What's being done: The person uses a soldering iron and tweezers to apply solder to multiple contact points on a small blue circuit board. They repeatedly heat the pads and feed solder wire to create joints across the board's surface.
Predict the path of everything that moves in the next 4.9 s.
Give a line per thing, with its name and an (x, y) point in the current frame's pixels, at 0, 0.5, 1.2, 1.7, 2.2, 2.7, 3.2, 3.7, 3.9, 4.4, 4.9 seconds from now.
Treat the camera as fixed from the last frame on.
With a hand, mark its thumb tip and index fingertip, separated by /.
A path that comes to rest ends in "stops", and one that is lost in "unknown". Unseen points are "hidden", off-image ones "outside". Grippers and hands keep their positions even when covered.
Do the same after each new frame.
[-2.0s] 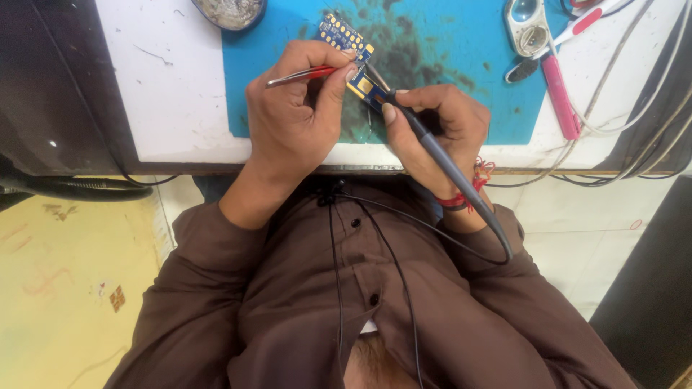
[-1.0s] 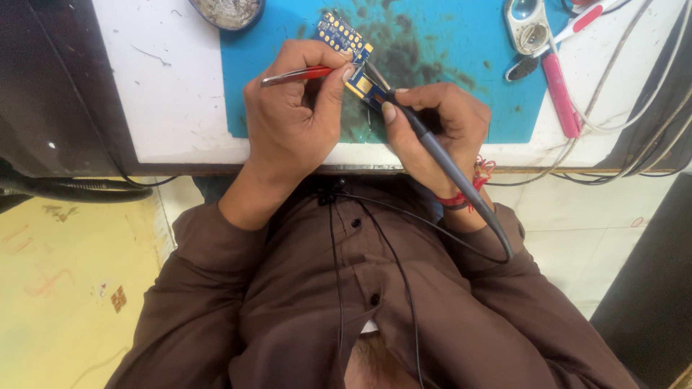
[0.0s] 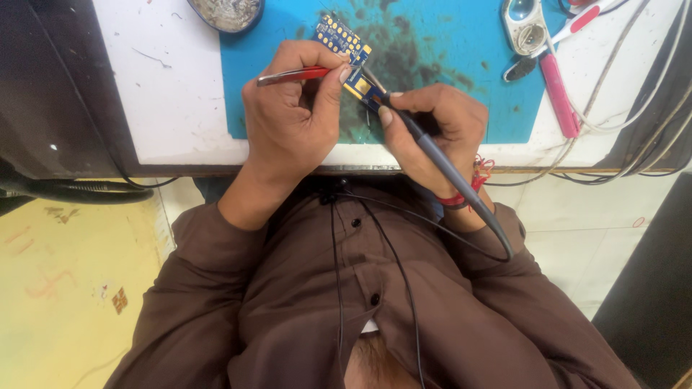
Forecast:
grey and black soldering iron: (425, 142) (425, 141) (423, 143) (422, 147) (423, 149) (412, 125) (416, 109) (416, 101) (426, 111) (401, 128) (398, 124)
red tweezers: (302, 73) (300, 74) (299, 73) (298, 73) (297, 72) (281, 67) (242, 63) (250, 70) (252, 70) (268, 75) (269, 75)
left hand: (344, 66)/(335, 64) (343, 63)/(334, 65) (341, 63)/(331, 66) (340, 64)/(330, 66) (340, 64)/(329, 68) (329, 57)/(317, 52) (293, 51)/(281, 47) (297, 59)/(285, 55) (299, 59)/(288, 57) (305, 61)/(296, 63) (307, 61)/(298, 65)
right hand: (387, 110)/(399, 101) (387, 111)/(399, 100) (384, 116)/(396, 106) (383, 119)/(396, 108) (381, 122)/(392, 111) (372, 110)/(390, 73) (408, 82)/(388, 48) (388, 74)/(392, 39) (390, 101)/(412, 38) (360, 92)/(376, 85) (356, 90)/(368, 80)

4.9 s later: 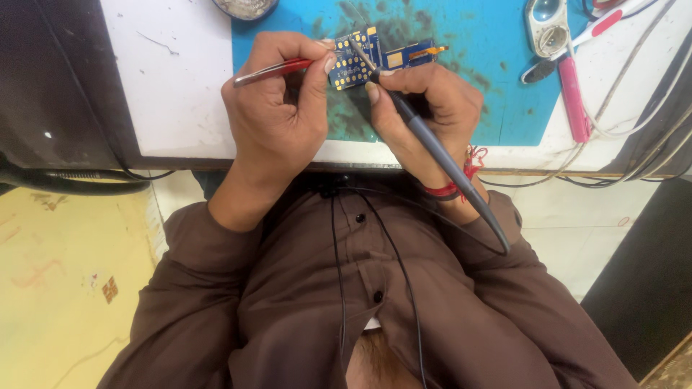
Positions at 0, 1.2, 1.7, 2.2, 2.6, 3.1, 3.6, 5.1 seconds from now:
grey and black soldering iron: (415, 124) (412, 124) (413, 123) (411, 123) (418, 120) (380, 89) (391, 101) (424, 103)
red tweezers: (285, 67) (286, 68) (287, 67) (287, 68) (288, 68) (251, 72) (152, 29) hidden
left hand: (326, 54)/(317, 58) (327, 54)/(317, 57) (327, 55)/(316, 58) (326, 55)/(317, 54) (327, 55)/(317, 59) (301, 57)/(282, 53) outside/(223, 42) unknown
right hand: (374, 87)/(388, 77) (371, 88)/(384, 79) (370, 89)/(384, 78) (369, 91)/(382, 80) (375, 82)/(387, 67) (340, 86)/(374, 20) (356, 100)/(381, 37) (387, 89)/(424, 26)

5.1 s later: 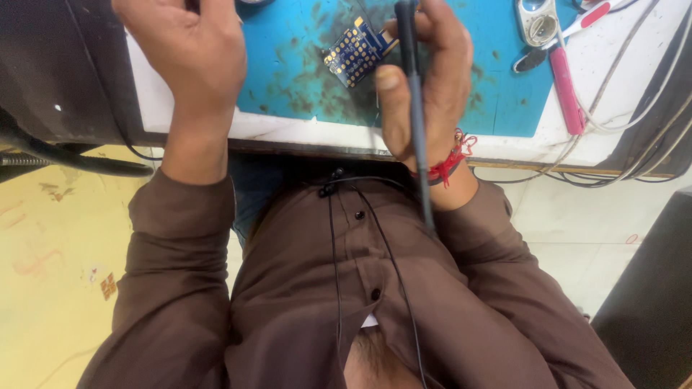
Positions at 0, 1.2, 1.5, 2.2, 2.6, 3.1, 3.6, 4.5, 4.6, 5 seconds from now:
grey and black soldering iron: (414, 84) (400, 124) stops
red tweezers: hidden (274, 51) (275, 50) (195, 3) (272, 78) (284, 86) (286, 91) (281, 82) (282, 81) (288, 85)
right hand: (378, 70)/(414, 8) (364, 94)/(376, 82) stops

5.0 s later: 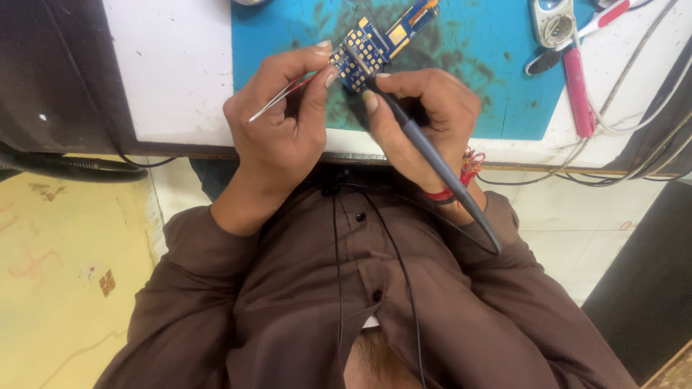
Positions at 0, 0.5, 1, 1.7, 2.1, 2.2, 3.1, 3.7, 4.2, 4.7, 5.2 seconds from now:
red tweezers: (291, 89) (295, 97) (296, 78) (296, 95) (298, 101) (298, 103) (304, 107) stops
left hand: (329, 69)/(322, 58) (328, 75)/(322, 65) (328, 62)/(323, 53) (332, 74)/(323, 69) (332, 76)/(326, 70) (333, 77)/(326, 70) (338, 85)/(330, 81) stops

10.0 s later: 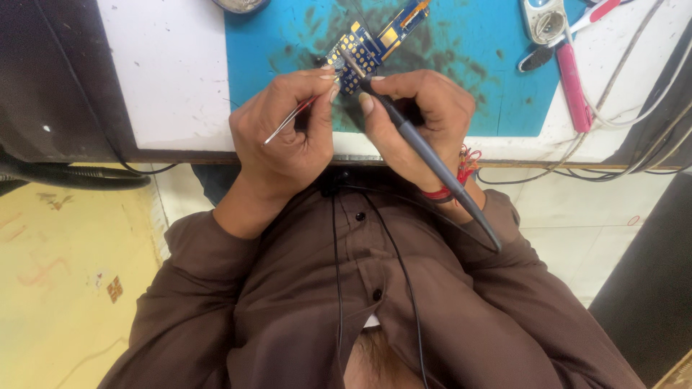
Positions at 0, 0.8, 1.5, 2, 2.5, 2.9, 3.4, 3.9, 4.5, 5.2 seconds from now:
grey and black soldering iron: (407, 130) (408, 126) (433, 161) (421, 167) (422, 168) (416, 171) stops
red tweezers: (298, 108) (299, 108) (288, 105) (298, 112) (298, 114) (297, 115) (316, 114) stops
left hand: (334, 84)/(323, 80) (333, 85)/(322, 80) (326, 85)/(313, 79) (336, 94)/(324, 89) (336, 96)/(324, 92) (335, 96)/(323, 92) (350, 100)/(339, 96) stops
right hand: (367, 97)/(378, 86) (370, 93)/(383, 80) (400, 126)/(416, 118) (385, 135)/(404, 128) (385, 134)/(401, 129) stops

